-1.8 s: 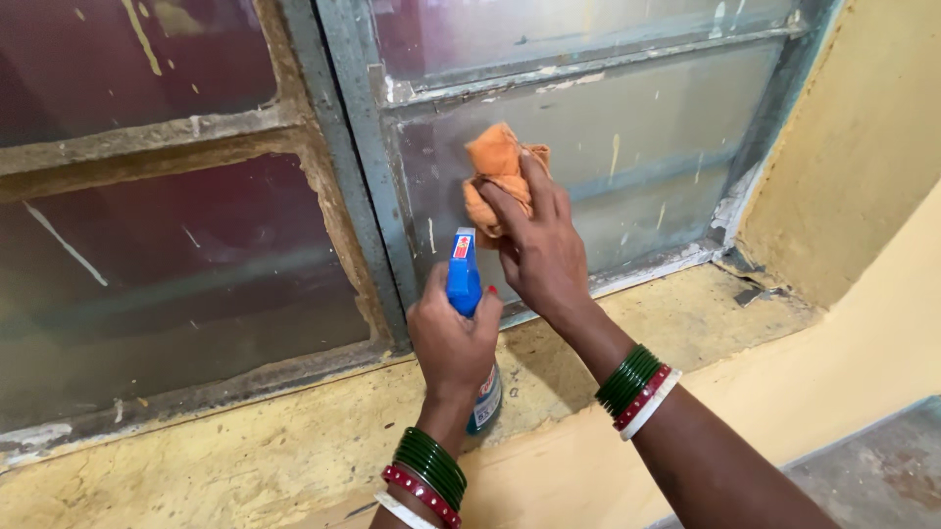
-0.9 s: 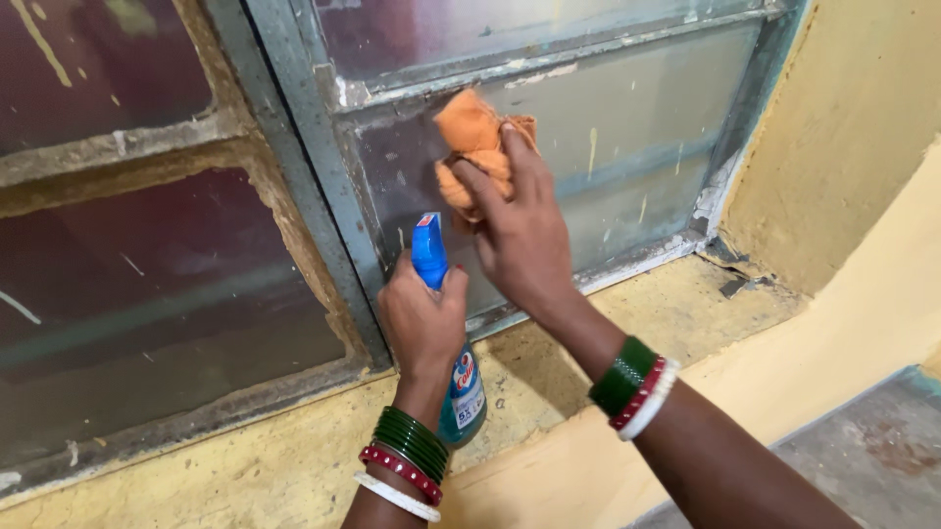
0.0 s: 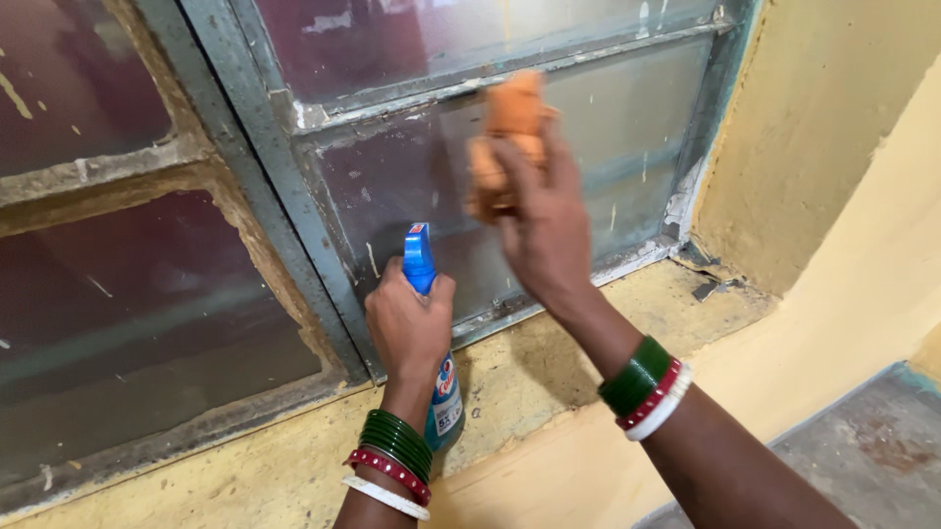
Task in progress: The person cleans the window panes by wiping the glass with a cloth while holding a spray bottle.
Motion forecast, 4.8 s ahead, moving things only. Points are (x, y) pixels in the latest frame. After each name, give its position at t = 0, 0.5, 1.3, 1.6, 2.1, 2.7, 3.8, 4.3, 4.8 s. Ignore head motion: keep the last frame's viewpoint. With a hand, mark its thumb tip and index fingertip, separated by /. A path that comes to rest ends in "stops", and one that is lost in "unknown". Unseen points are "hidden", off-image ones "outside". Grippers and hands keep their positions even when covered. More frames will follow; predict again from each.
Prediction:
blue spray bottle: (431, 335) (443, 329) (443, 330) (428, 333) (433, 330) (558, 279) (567, 272) (564, 275) (557, 275)
orange cloth: (509, 144) (510, 166) (458, 165) (495, 166) (617, 183) (580, 155) (619, 113) (723, 91) (645, 85)
left hand: (442, 275)/(424, 280) (451, 271)/(430, 272) (465, 277)/(442, 273) (447, 278)/(429, 281) (448, 279)/(431, 276) (571, 227)/(552, 229) (580, 219)/(559, 227) (579, 218)/(558, 230) (560, 217)/(540, 223)
right hand: (508, 212)/(500, 147) (523, 223)/(494, 173) (484, 221)/(445, 172) (502, 227)/(483, 167) (596, 210)/(624, 154) (584, 204)/(567, 151) (614, 171)/(617, 108) (693, 133)/(736, 64) (639, 138)/(636, 74)

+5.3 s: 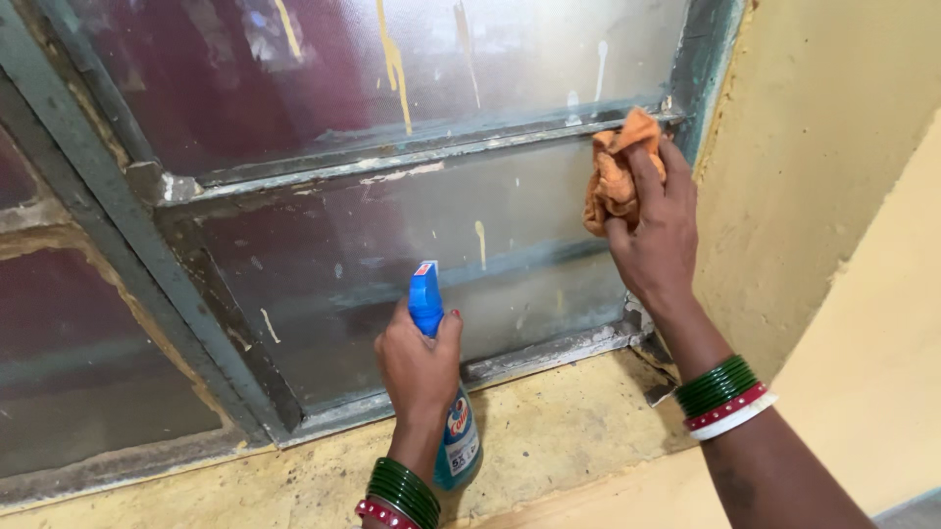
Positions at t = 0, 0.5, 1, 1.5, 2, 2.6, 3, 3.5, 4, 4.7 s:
blue spray bottle: (443, 373) (449, 372) (447, 375) (386, 405) (372, 392) (363, 398) (351, 393) (367, 397) (376, 396) (391, 403)
orange cloth: (623, 172) (606, 248) (607, 272) (574, 314) (558, 300) (469, 348) (552, 307) (499, 327) (546, 272) (556, 234)
left hand: (453, 312)/(437, 320) (467, 311)/(449, 312) (468, 323)/(450, 320) (411, 343)/(394, 342) (400, 341)/(383, 339) (385, 334)/(375, 337) (368, 332)/(356, 337) (388, 334)/(376, 335) (396, 336)/(382, 338) (410, 345)/(396, 346)
right hand: (615, 220)/(628, 151) (591, 293)/(614, 232) (587, 308)/(622, 254) (552, 330)/(609, 292) (540, 311)/(586, 278) (459, 361)/(500, 323) (537, 312)/(590, 278) (487, 346)/(530, 313) (522, 302)/(547, 255) (525, 275)/(556, 215)

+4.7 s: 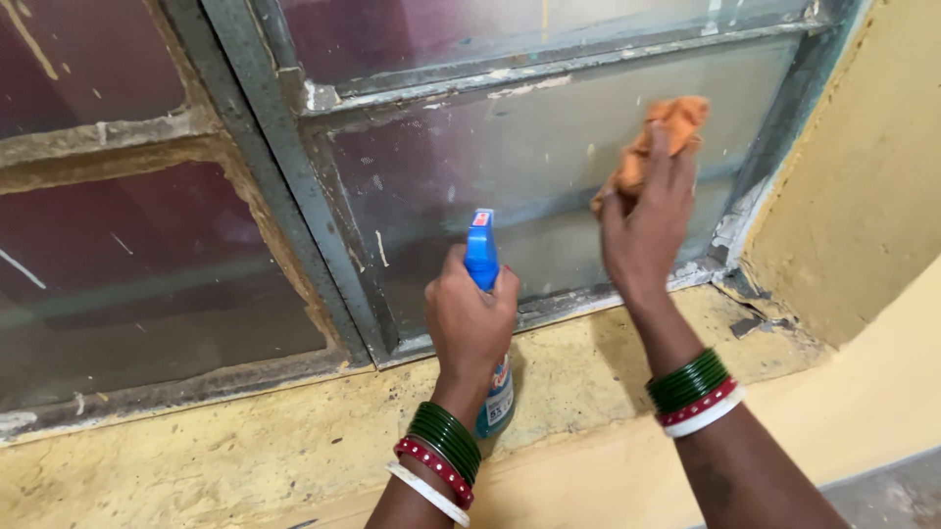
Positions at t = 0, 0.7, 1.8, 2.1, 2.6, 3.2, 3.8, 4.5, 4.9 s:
blue spray bottle: (487, 323) (380, 359) (321, 364) (308, 365) (295, 373) (273, 373) (274, 371) (275, 369) (300, 374)
orange cloth: (653, 150) (605, 139) (371, 181) (502, 110) (395, 125) (352, 245) (429, 272) (397, 269) (459, 230)
left hand: (505, 265)/(488, 267) (406, 294)/(387, 285) (342, 296)/(326, 299) (326, 299)/(312, 303) (316, 307)/(302, 302) (293, 310)/(284, 300) (292, 301)/(279, 308) (297, 311)/(280, 301) (324, 316)/(306, 303)
right hand: (611, 196)/(657, 127) (570, 176)/(604, 108) (405, 234)/(362, 163) (490, 142)/(539, 64) (395, 182)/(389, 86) (360, 299)/(329, 229) (416, 300)/(435, 248) (402, 317)/(386, 261) (440, 267)/(463, 211)

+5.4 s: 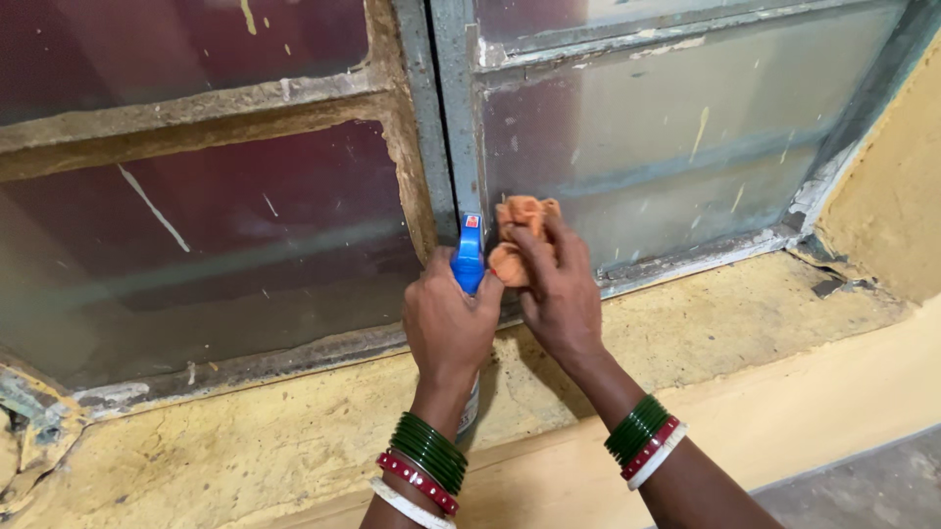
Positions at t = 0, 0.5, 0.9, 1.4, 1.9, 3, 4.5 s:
blue spray bottle: (465, 326) (474, 324) (476, 322) (466, 326) (432, 339) (313, 339) (316, 348)
orange cloth: (522, 238) (676, 177) (546, 154) (639, 191) outside (367, 131) (345, 97)
left hand: (494, 270)/(469, 261) (501, 269)/(478, 268) (501, 272)/(478, 267) (491, 268)/(468, 268) (442, 270)/(431, 265) (327, 275)/(312, 277) (333, 288)/(314, 294)
right hand: (527, 288)/(516, 229) (643, 210)/(693, 149) (549, 215)/(540, 143) (630, 225)/(647, 158) outside (384, 189)/(356, 152) (382, 159)/(328, 86)

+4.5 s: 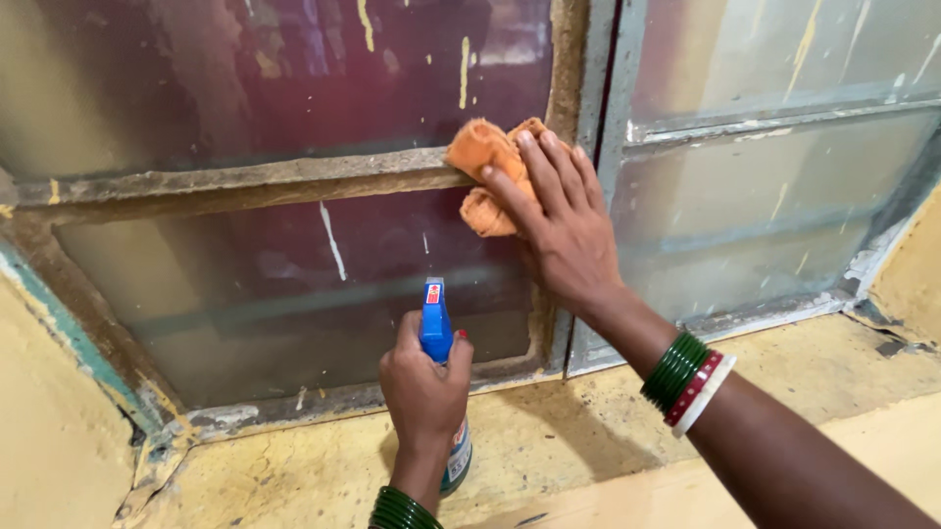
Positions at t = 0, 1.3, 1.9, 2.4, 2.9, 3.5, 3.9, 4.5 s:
blue spray bottle: (444, 385) (389, 387) (382, 382) (390, 378) (396, 377) (349, 386) (330, 392) (316, 394)
orange cloth: (500, 173) (465, 314) (500, 234) (507, 298) (474, 264) (512, 207) (382, 267) (329, 265)
left hand: (461, 330)/(443, 335) (415, 331)/(394, 323) (402, 327)/(383, 327) (407, 324)/(388, 323) (418, 321)/(397, 319) (372, 328)/(355, 330) (348, 336)/(330, 334) (327, 335)/(311, 330)
right hand: (516, 223)/(494, 166) (478, 345)/(458, 308) (504, 286)/(495, 237) (515, 337)/(511, 287) (490, 307)/(475, 254) (507, 264)/(508, 198) (419, 309)/(391, 257) (380, 299)/(345, 243)

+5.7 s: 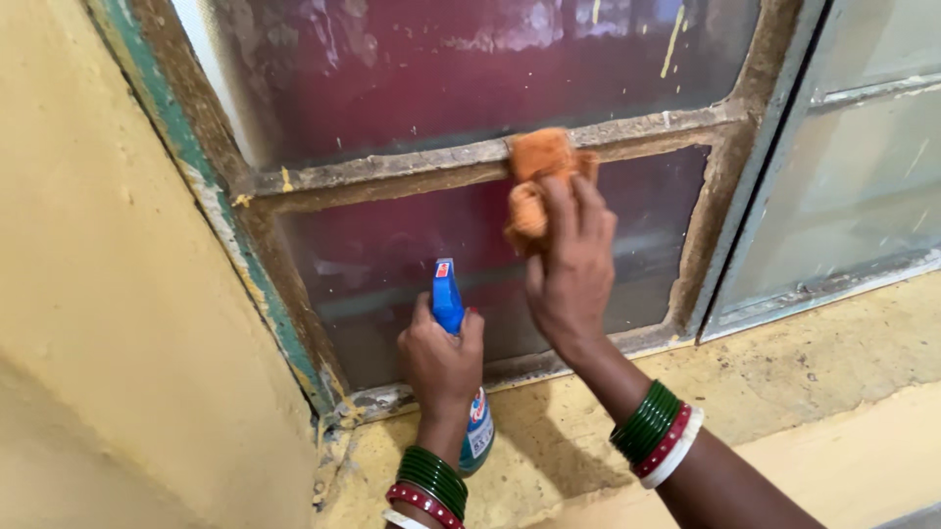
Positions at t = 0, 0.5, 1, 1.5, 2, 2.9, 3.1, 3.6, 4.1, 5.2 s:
blue spray bottle: (460, 366) (458, 365) (461, 365) (474, 361) (476, 362) (473, 360) (475, 359) (476, 358) (464, 367) (391, 388)
orange cloth: (545, 185) (474, 252) (506, 302) (516, 241) (603, 171) (695, 192) (688, 221) (549, 270) (577, 232) (610, 175)
left hand: (473, 306)/(452, 308) (475, 304)/(449, 300) (474, 307)/(455, 302) (493, 309)/(470, 304) (491, 306)/(469, 304) (487, 305)/(468, 307) (491, 303)/(474, 303) (498, 306)/(479, 310) (480, 314)/(465, 316) (404, 326)/(383, 331)
right hand: (544, 242)/(553, 177) (488, 297)/(462, 260) (523, 335)/(496, 306) (536, 283)/(518, 240) (595, 230)/(620, 166) (678, 239)/(710, 174) (663, 263)/(697, 206) (574, 317)/(563, 262) (589, 287)/(597, 210) (580, 220)/(607, 169)

